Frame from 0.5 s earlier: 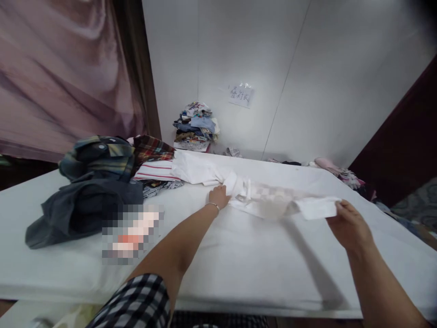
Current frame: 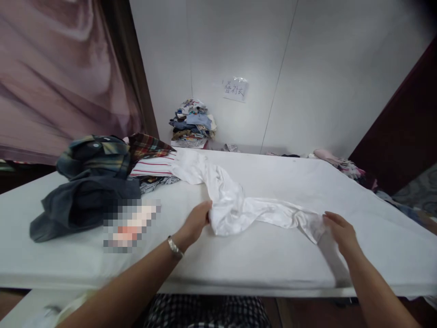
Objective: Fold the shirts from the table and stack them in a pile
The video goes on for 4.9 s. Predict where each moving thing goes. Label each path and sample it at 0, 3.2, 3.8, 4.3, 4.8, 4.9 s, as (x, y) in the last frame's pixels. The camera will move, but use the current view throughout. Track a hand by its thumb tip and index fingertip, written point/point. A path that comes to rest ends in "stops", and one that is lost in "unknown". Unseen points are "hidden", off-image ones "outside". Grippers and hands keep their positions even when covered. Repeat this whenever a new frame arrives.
white satin checkered shirt: (231, 202) (254, 196) (246, 191) (239, 205) (232, 214) (232, 211)
right hand: (323, 218)/(324, 215) (310, 196)/(309, 195) (292, 191)/(298, 188) (309, 208)/(312, 214) (279, 200)/(276, 196) (279, 201)/(277, 197)

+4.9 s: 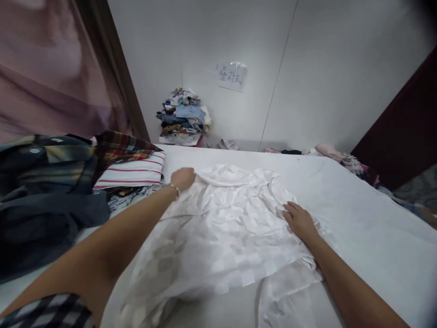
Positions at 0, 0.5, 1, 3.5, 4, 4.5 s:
white satin checkered shirt: (229, 228) (230, 228) (228, 222) (227, 218) (232, 216) (231, 219)
left hand: (196, 171)/(198, 176) (227, 180)/(226, 175) (177, 302)/(187, 279) (179, 237)/(181, 221) (193, 185)/(189, 188) (218, 217)/(219, 209)
right hand: (285, 212)/(282, 207) (284, 211)/(282, 207) (320, 273)/(309, 254) (280, 178)/(279, 175) (294, 175)/(290, 174) (295, 205)/(289, 202)

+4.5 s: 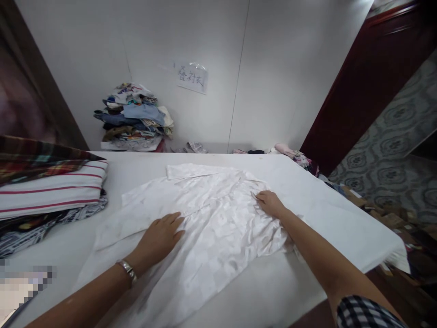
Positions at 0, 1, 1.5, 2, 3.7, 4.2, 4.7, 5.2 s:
white satin checkered shirt: (198, 228) (201, 225) (200, 227) (199, 227) (202, 241) (201, 229) (197, 207) (194, 204)
left hand: (181, 230)/(183, 219) (170, 252)/(173, 234) (170, 250)/(172, 234) (170, 247)/(173, 232) outside outside/(77, 320) (116, 220)/(120, 219) (121, 211)/(121, 210)
right hand: (258, 201)/(254, 199) (256, 175)/(256, 180) (245, 181)/(244, 177) (255, 203)/(253, 196) unknown

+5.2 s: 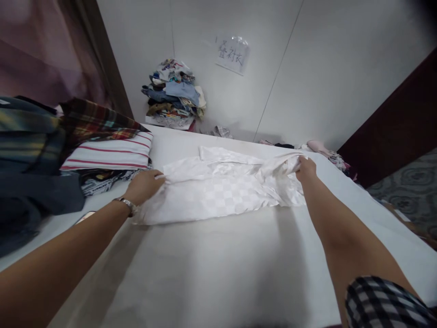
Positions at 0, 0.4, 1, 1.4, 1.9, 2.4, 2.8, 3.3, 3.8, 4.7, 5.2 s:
white satin checkered shirt: (224, 187) (226, 188) (222, 192) (231, 187) (228, 189) (224, 186) (228, 186) (225, 185) (230, 186) (234, 187) (248, 218)
left hand: (164, 178)/(163, 178) (175, 180)/(174, 173) (218, 197)/(234, 210) (174, 167)/(194, 175) (173, 182)/(172, 169) (157, 193)/(157, 181) (188, 186)/(189, 177) (254, 170)/(248, 171) (247, 172)/(243, 172) (177, 211)/(185, 210) (183, 257)/(188, 264)

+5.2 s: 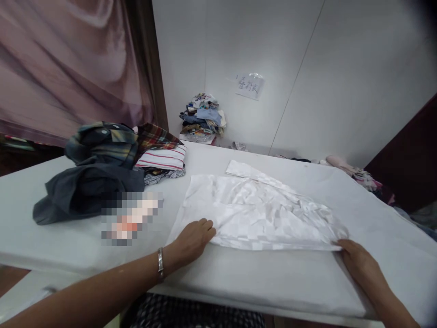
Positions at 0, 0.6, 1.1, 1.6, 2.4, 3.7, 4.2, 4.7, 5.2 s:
white satin checkered shirt: (258, 214) (256, 218) (255, 219) (252, 218) (251, 215) (259, 224) (258, 223) (261, 222) (252, 221)
left hand: (206, 233)/(209, 239) (210, 219)/(210, 206) (209, 221)/(209, 207) (208, 218)/(209, 208) (211, 177)/(212, 177) unknown
right hand: (342, 249)/(334, 244) (297, 207)/(287, 203) (246, 176)/(245, 171) (264, 157)/(261, 156) (366, 125)/(368, 118) outside unknown

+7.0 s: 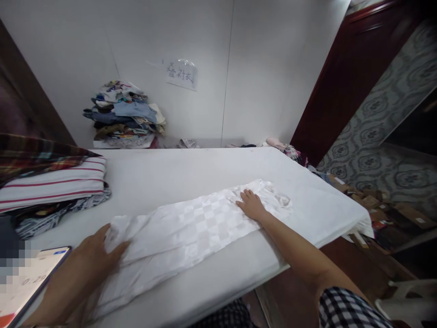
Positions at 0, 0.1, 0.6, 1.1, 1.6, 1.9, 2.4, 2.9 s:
white satin checkered shirt: (205, 226) (206, 225) (223, 221) (221, 224) (221, 225) (223, 223) (218, 223) (238, 218)
left hand: (124, 237)/(112, 227) (127, 238)/(109, 228) (118, 232)/(113, 242) (107, 256)/(102, 260) (117, 262)/(104, 268) (123, 260)/(109, 260) (120, 257)/(114, 260) (200, 199)/(193, 195)
right hand: (237, 202)/(239, 194) (237, 202)/(238, 195) (224, 217)/(222, 207) (224, 222)/(218, 206) (222, 235)/(216, 234) (222, 223)/(217, 217) (216, 234)/(211, 222) unknown

